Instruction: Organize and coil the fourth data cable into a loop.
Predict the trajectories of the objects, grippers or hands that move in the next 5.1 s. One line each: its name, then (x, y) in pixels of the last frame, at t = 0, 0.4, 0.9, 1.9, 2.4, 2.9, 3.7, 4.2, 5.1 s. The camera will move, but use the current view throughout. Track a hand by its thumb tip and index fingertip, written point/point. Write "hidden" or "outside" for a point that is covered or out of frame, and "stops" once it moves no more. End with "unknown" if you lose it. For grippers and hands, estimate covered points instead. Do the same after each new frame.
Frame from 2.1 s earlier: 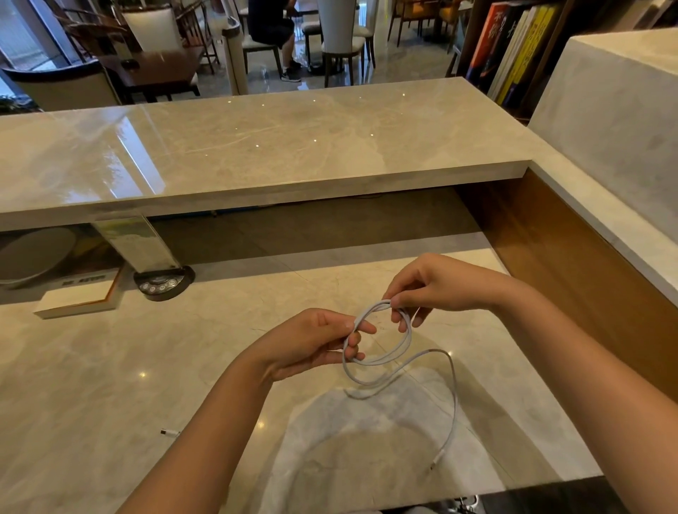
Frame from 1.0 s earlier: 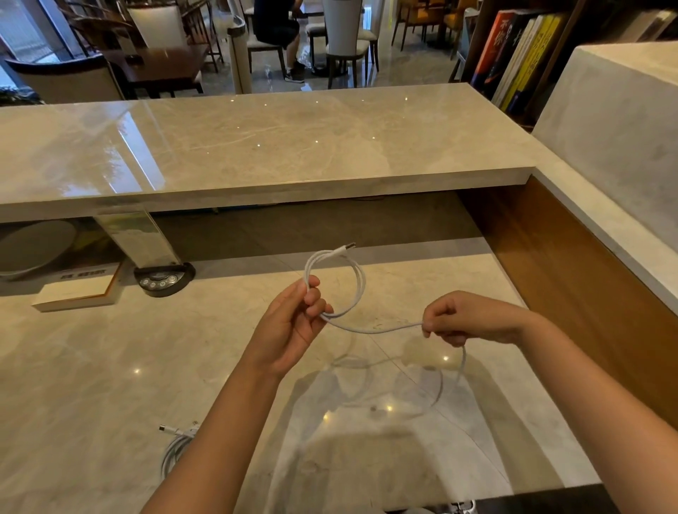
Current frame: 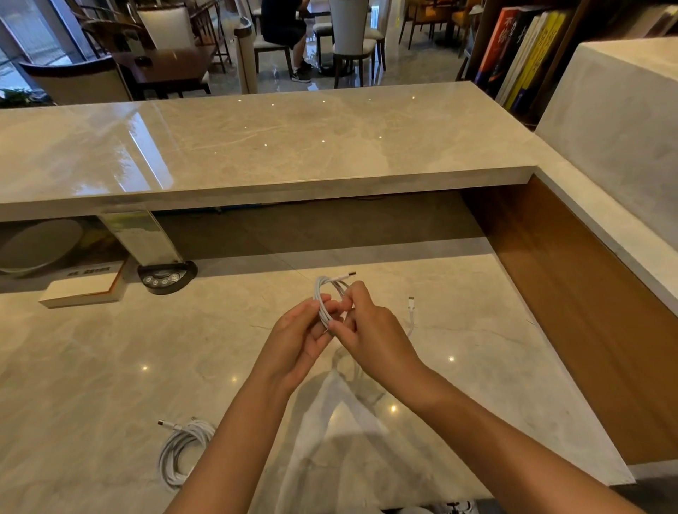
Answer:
white data cable: (331, 297) (322, 291) (354, 309) (373, 304) (377, 319) (371, 325) (371, 348) (367, 336) (190, 435)
left hand: (316, 299)/(332, 293) (298, 292)/(305, 288) (325, 303)/(333, 304) (343, 302)/(350, 306) (353, 307)/(362, 319) (346, 313)/(356, 322) (353, 324)/(371, 329) (335, 332)/(355, 332) (142, 455)/(150, 425)
right hand: (328, 318)/(341, 307) (383, 323)/(380, 333) (393, 330)/(371, 316) (430, 272)/(416, 268) (401, 295)/(395, 293) (391, 296)/(375, 301) (363, 312)/(381, 327) (372, 305)/(381, 324) (186, 411)/(187, 410)

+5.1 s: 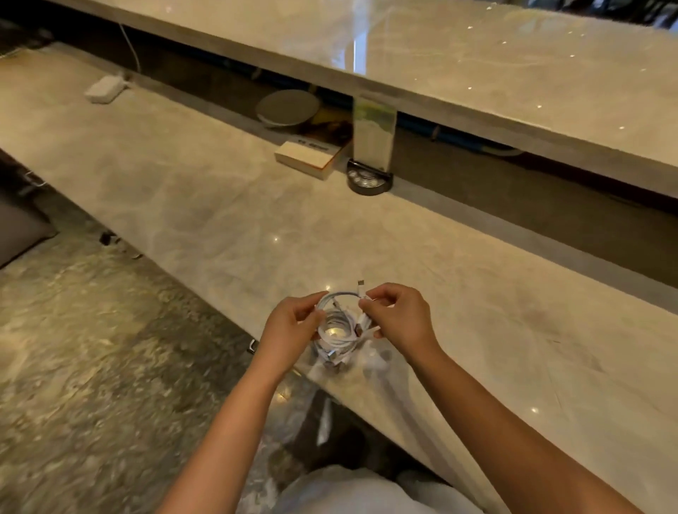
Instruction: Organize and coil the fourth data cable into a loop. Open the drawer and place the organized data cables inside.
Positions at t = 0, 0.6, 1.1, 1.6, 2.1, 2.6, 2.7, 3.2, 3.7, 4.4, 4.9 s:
white data cable: (343, 318) (338, 333) (338, 333) (336, 333) (335, 335) (335, 335) stops
left hand: (320, 311)/(333, 293) (320, 323)/(328, 309) (319, 319)/(321, 304) (318, 321)/(323, 307) (317, 320)/(322, 306) (317, 315)/(322, 304) (318, 317)/(321, 301) (426, 333)/(428, 306) (463, 437)/(475, 390) (442, 444)/(451, 402) (442, 446)/(452, 405)
right hand: (361, 301)/(363, 301) (355, 320)/(356, 323) (356, 316)/(357, 322) (355, 323)/(357, 316) (353, 328)/(355, 322) (353, 327)/(358, 318) (355, 327)/(361, 314) (442, 347)/(456, 322) outside/(536, 485) outside outside

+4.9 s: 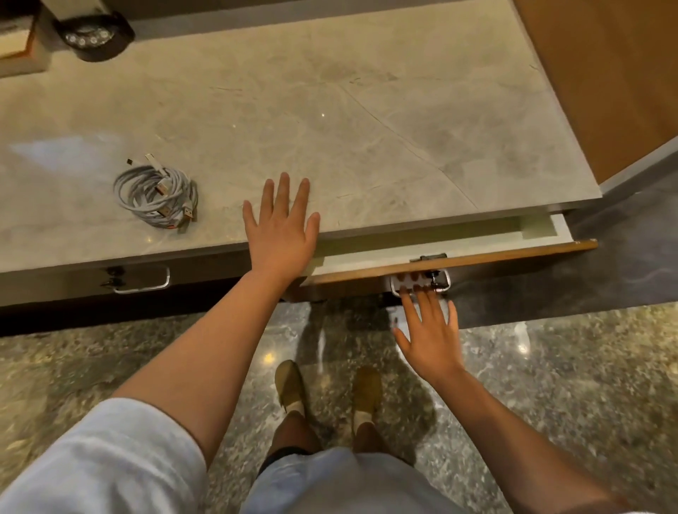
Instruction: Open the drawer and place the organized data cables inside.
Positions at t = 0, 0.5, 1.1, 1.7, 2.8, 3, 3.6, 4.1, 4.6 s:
white data cable: (156, 191) (156, 191) (156, 191) (156, 191) (181, 146) (233, 102) (378, 232) (351, 275) (347, 278)
bundle of coiled white cables: (157, 196) (157, 196) (157, 196) (157, 196) (175, 147) (227, 102) (376, 234) (349, 277) (345, 281)
wood-fronted drawer with metal handle: (424, 265) (435, 312) (420, 310) stops
left hand: (312, 212)/(302, 178) (312, 213)/(303, 179) (299, 209)/(297, 175) stops
right hand: (396, 331)/(408, 303) (409, 393)/(421, 362) (406, 390)/(393, 373) (184, 159)/(148, 159) (200, 157)/(208, 147) (258, 130)/(259, 114) (393, 264)/(393, 253) (368, 301)/(361, 284) (362, 303)/(354, 290)

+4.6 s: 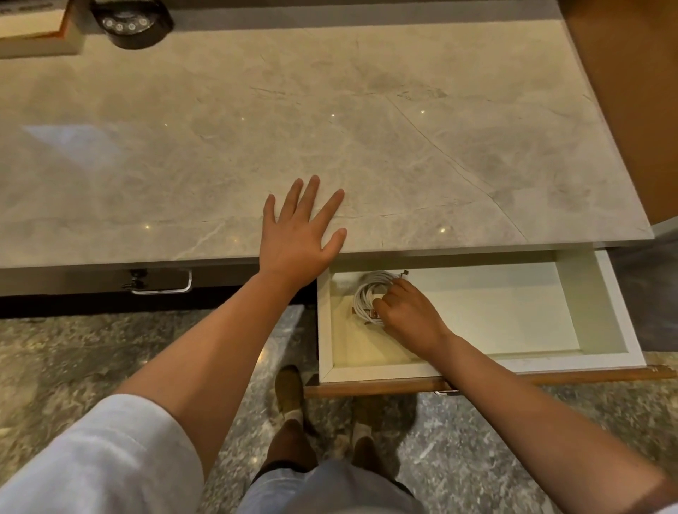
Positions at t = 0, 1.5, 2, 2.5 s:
wood-fronted drawer with metal handle: (475, 339) (467, 277) (448, 266) (457, 261)
left hand: (340, 228)/(338, 187) (346, 213)/(342, 175) (348, 215)/(344, 177) (345, 221)/(340, 183)
right hand: (389, 324)/(383, 310) (412, 328)/(420, 291) (399, 301)/(414, 263) (420, 279)/(425, 262)

